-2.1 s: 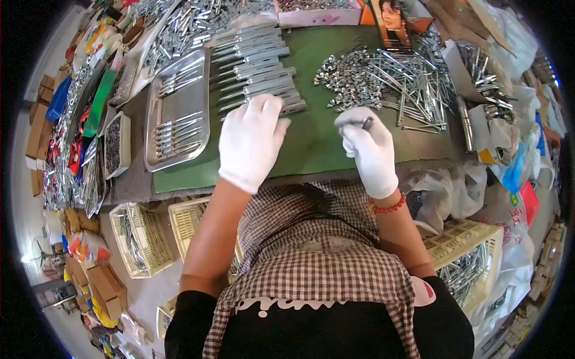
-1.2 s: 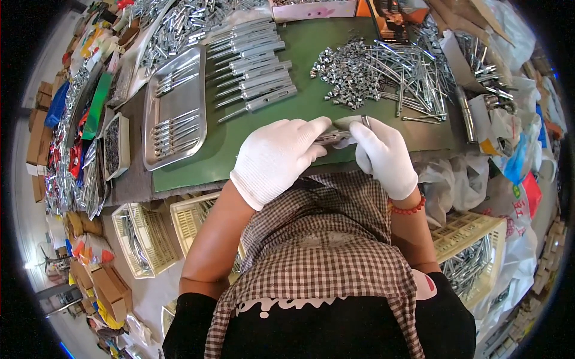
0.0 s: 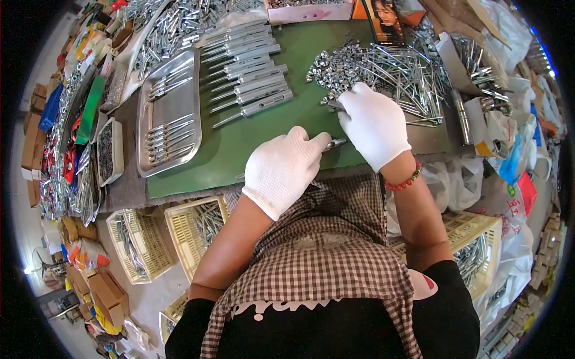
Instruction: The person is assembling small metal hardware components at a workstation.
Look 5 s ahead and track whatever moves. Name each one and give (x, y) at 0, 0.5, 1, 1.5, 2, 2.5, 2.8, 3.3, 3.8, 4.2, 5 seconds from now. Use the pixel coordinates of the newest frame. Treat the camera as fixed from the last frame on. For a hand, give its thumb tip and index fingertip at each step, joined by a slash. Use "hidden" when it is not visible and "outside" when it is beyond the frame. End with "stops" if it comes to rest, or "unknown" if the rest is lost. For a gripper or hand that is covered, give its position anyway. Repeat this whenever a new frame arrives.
small dark metal hand tool: (337, 106) (342, 143) (348, 127) (364, 141) (350, 146) (349, 143) (385, 116) (376, 128) (368, 123) (362, 114) (362, 122)
silver metal tube with rod: (327, 146) (325, 148) (327, 148) (334, 148) (332, 150) (335, 146) (338, 146) (257, 178) hidden hidden hidden
silver metal tube with rod: (261, 105) (261, 105) (261, 105) (261, 105) (261, 105) (261, 105) (261, 105) (261, 105) (261, 105) (266, 103) (319, 146)
left hand: (314, 153)/(320, 144) (314, 153)/(320, 140) (314, 155)/(320, 145) (324, 156)/(326, 146) (323, 157)/(329, 146) (322, 160)/(326, 145) (323, 159)/(331, 143) (325, 155)/(323, 152) (197, 228)/(193, 219) (269, 111)/(263, 99) (313, 159)/(320, 135)
right hand: (343, 113)/(348, 108) (338, 145)/(338, 138) (351, 130)/(351, 123) (355, 145)/(353, 134) (348, 148)/(342, 139) (348, 148)/(344, 135) (399, 95)/(372, 120) (392, 103)/(361, 132) (379, 100)/(355, 126) (348, 118)/(337, 120) (354, 122)/(335, 130)

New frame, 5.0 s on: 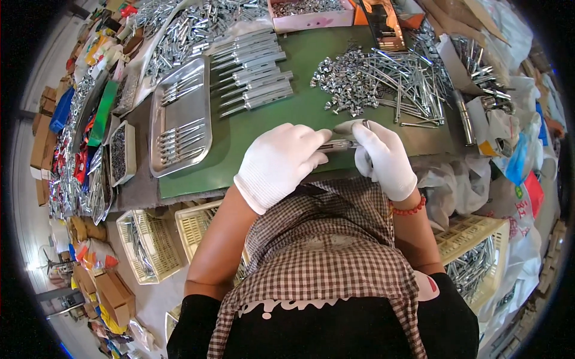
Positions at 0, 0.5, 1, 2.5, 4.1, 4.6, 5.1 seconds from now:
small dark metal hand tool: (366, 125) (367, 135) (356, 37) (350, 141) (356, 127) (352, 142) (351, 142)
left hand: (319, 160)/(325, 137) (321, 153)/(337, 140) (321, 153)/(331, 143) stops
right hand: (357, 125)/(340, 133) (354, 141)/(356, 148) (362, 38)/(359, 36) (343, 139)/(343, 131) (357, 129)/(353, 124) (348, 144)/(343, 136) (346, 144)/(343, 136)

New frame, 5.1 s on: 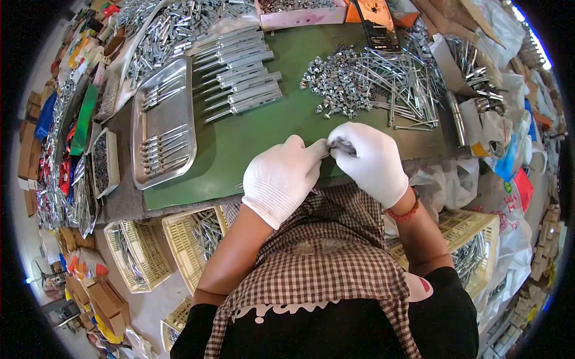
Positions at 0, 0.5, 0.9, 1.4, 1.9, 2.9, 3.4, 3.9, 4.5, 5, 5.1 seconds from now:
small dark metal hand tool: (343, 146) (341, 144) (376, 112) (370, 129) (375, 115) (352, 126) (347, 137) (354, 135) (366, 129) (312, 43) (310, 41)
silver metal tube with rod: (325, 153) (325, 152) (331, 147) (253, 183) (296, 166) hidden hidden hidden hidden hidden hidden
silver metal tube with rod: (251, 104) (251, 104) (251, 104) (251, 104) (251, 104) (274, 119) (306, 149) (313, 149) (315, 150) (319, 147) (321, 147)
left hand: (312, 160)/(320, 150) (317, 161)/(322, 148) (318, 160)/(322, 146) (318, 159)/(316, 155) (293, 176)/(284, 171) (280, 129)/(279, 117) (308, 161)/(314, 137) (305, 155)/(321, 139) (306, 153)/(317, 143) stops
right hand: (337, 148)/(334, 140) (335, 149)/(334, 141) (385, 90)/(359, 114) (383, 103)/(355, 136) (388, 92)/(365, 119) (343, 127)/(328, 118) (337, 142)/(335, 149) (345, 143)/(340, 138) (353, 134)/(348, 125) (318, 37)/(318, 38) (318, 38)/(319, 40)

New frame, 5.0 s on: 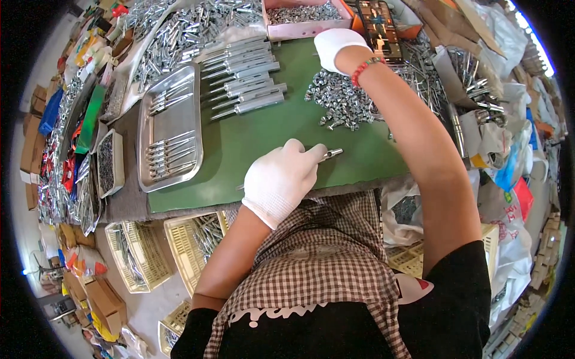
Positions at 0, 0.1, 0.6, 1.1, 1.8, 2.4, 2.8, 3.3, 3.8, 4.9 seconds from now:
small dark metal hand tool: (317, 54) (316, 52) (349, 149) (369, 142) (364, 143) (343, 160) (375, 131) (347, 143) (368, 134) (363, 140)
silver metal tube with rod: (322, 158) (323, 157) (325, 156) (326, 162) (326, 162) (327, 163) (333, 158) (327, 158) (291, 174) hidden
silver metal tube with rod: (254, 105) (254, 105) (254, 105) (254, 105) (254, 105) (254, 105) (254, 105) (254, 105) (254, 105) (270, 127)
left hand: (310, 164)/(318, 154) (311, 165)/(318, 155) (311, 163)/(319, 151) (312, 170)/(321, 159) (313, 168)/(322, 158) (316, 170)/(323, 155) (319, 170)/(326, 156) (319, 171)/(320, 164) (291, 182)/(284, 174) (275, 136)/(273, 123)
right hand: (324, 49)/(323, 49) (324, 49)/(324, 51) (339, 153)/(344, 148) (357, 139)/(360, 134) (353, 145)/(356, 140) (340, 162)/(345, 155) (382, 108)/(356, 137) (353, 122)/(333, 147) (380, 114)/(359, 131) (355, 142)/(339, 130)

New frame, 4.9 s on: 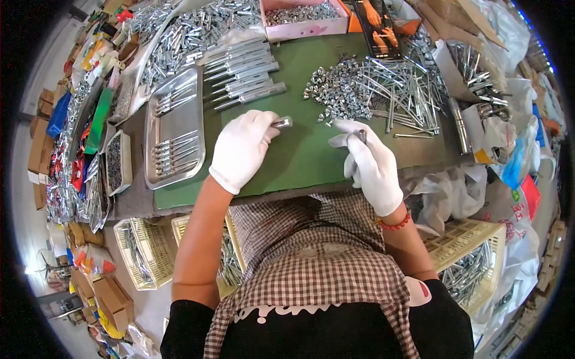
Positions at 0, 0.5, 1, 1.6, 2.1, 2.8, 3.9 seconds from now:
small dark metal hand tool: (362, 136) (350, 141) (354, 137) (322, 44) (336, 144) (372, 126) (341, 154)
silver metal tube with rod: (271, 125) (311, 153) (316, 155) (317, 153) (320, 156) (325, 158) (327, 159)
left hand: (276, 133)/(273, 121) (311, 166)/(312, 141) (305, 161)/(318, 150) (306, 161)/(313, 152) (309, 163)/(316, 151) (311, 166)/(319, 156) (313, 167)/(320, 154)
right hand: (354, 137)/(338, 126) (339, 144)/(335, 150) (344, 140)/(346, 137) (330, 38)/(331, 38) (332, 149)/(335, 144) (363, 126)/(368, 124) (340, 155)/(340, 151)

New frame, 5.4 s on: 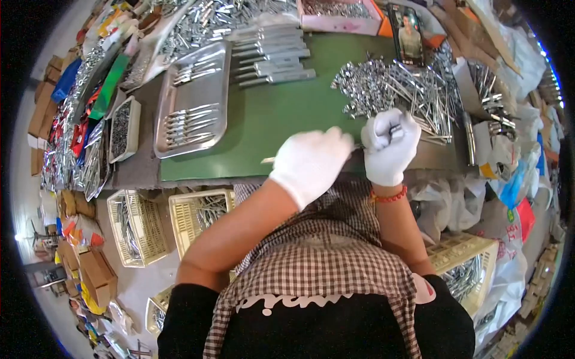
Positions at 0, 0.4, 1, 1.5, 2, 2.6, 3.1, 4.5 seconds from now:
small dark metal hand tool: (394, 130) (399, 136) (405, 134) (384, 132) (381, 143) (381, 149) (381, 46) (373, 65)
silver metal tube with rod: (284, 78) (284, 78) (294, 87) (345, 142) (343, 146) (343, 150) (345, 144) (344, 144)
left hand: (339, 152)/(330, 150) (221, 187)/(220, 168) (298, 90)/(292, 82) (343, 156)/(343, 137) (335, 152)/(350, 137) (337, 153)/(352, 144) (334, 147)/(343, 141) (333, 147)/(342, 139)
right hand: (409, 112)/(385, 134) (406, 128)/(392, 134) (390, 134)/(378, 128) (377, 130)/(361, 128) (364, 149)/(366, 141) (365, 157)/(365, 143) (383, 49)/(381, 50) (373, 66)/(373, 64)

